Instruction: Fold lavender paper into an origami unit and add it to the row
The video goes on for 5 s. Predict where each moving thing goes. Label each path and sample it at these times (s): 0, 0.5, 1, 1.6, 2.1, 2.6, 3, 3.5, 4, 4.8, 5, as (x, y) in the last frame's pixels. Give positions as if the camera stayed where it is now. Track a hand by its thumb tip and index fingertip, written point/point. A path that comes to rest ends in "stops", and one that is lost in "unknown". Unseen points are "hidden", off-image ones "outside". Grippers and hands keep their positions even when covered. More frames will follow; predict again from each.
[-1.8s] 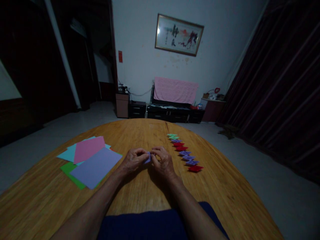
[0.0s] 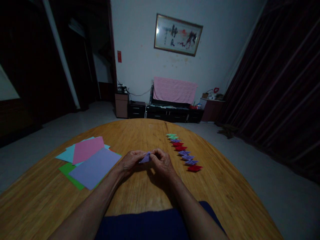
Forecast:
folded lavender paper piece: (146, 158) (147, 158) (146, 159) (147, 160) (146, 160) (146, 160) (149, 155) stops
left hand: (149, 154)/(147, 157) (149, 156)/(148, 157) (150, 159)/(149, 159) (149, 160)/(150, 159) (150, 161)/(152, 160) (150, 161)/(152, 159) (149, 155)/(149, 159) (152, 155)/(148, 158) stops

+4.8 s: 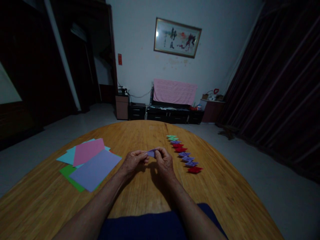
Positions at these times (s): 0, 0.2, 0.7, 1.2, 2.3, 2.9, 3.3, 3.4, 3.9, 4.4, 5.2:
folded lavender paper piece: (151, 153) (149, 155) (147, 161) (149, 157) stops
left hand: (149, 154)/(148, 156) (151, 155)/(150, 155) (150, 155)/(150, 156) (147, 152)/(146, 155) (146, 152)/(146, 154) (146, 150)/(147, 148) (147, 153)/(149, 148) (146, 152)/(148, 149) (147, 154)/(145, 155) (145, 155)/(142, 157) (149, 154)/(148, 155)
right hand: (156, 151)/(154, 152) (152, 155)/(149, 156) (150, 156)/(147, 156) (145, 158)/(146, 162) (146, 157)/(143, 162) (153, 153)/(147, 157) (148, 158)/(145, 162) (150, 155)/(148, 159) (152, 155)/(151, 156) (148, 162)/(144, 153) (146, 160)/(147, 156)

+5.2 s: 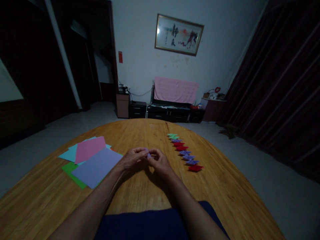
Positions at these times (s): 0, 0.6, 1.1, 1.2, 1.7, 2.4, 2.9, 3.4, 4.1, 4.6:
left hand: (150, 152)/(149, 153) (150, 153)/(150, 152) (149, 153)/(149, 147) (148, 153)/(148, 147) (145, 155)/(148, 143) (145, 155)/(147, 152) (145, 157)/(147, 156) (146, 160)/(150, 158) (149, 156)/(152, 156) (149, 155)/(150, 156)

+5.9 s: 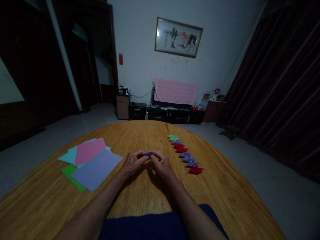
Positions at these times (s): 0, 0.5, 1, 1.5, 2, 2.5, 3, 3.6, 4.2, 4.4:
folded lavender paper piece: (148, 155) (148, 160) (152, 164) (153, 165) (152, 161) (152, 165) stops
left hand: (150, 157)/(148, 159) (149, 156)/(149, 160) (151, 167)/(153, 163) (152, 164)/(152, 162) (152, 165)/(152, 166) (148, 166)/(149, 169) (148, 165)/(148, 169) (150, 164)/(145, 167) stops
right hand: (151, 156)/(147, 154) (151, 155)/(148, 156) (153, 158)/(152, 160) (152, 157)/(151, 160) (153, 157)/(153, 156) (158, 165)/(151, 163) (154, 166)/(152, 170) (155, 162)/(155, 166) stops

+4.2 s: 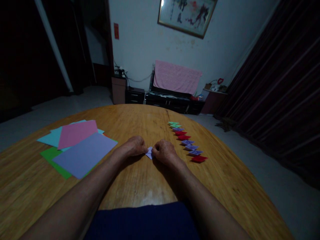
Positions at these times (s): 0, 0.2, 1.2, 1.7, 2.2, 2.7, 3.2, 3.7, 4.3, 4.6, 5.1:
left hand: (147, 151)/(142, 153) (147, 151)/(142, 153) (147, 151)/(149, 151) (149, 151)/(150, 151) (150, 148)/(147, 152) (149, 148)/(147, 150) (150, 148)/(147, 150) (149, 149)/(147, 151) (147, 148)/(146, 150) (146, 148)/(144, 150) (144, 151)/(144, 152)

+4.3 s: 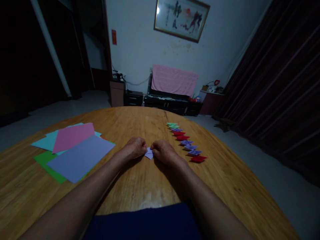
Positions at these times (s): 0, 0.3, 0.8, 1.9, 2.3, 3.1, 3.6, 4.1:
folded lavender paper piece: (149, 153) (148, 153) (148, 153) (147, 152) (149, 152) (149, 147) (152, 138) (149, 149)
left hand: (145, 150)/(144, 151) (144, 149)/(142, 152) (142, 153)/(142, 154) (144, 153)/(145, 153) (143, 153)/(145, 152) (149, 146)/(146, 147) (152, 140)/(152, 137) (147, 150)/(146, 153)
right hand: (154, 150)/(151, 150) (155, 151)/(150, 150) (155, 151)/(150, 150) (148, 152)/(152, 153) (154, 151)/(152, 150) (151, 147)/(151, 144) (154, 141)/(153, 142) (153, 151)/(152, 150)

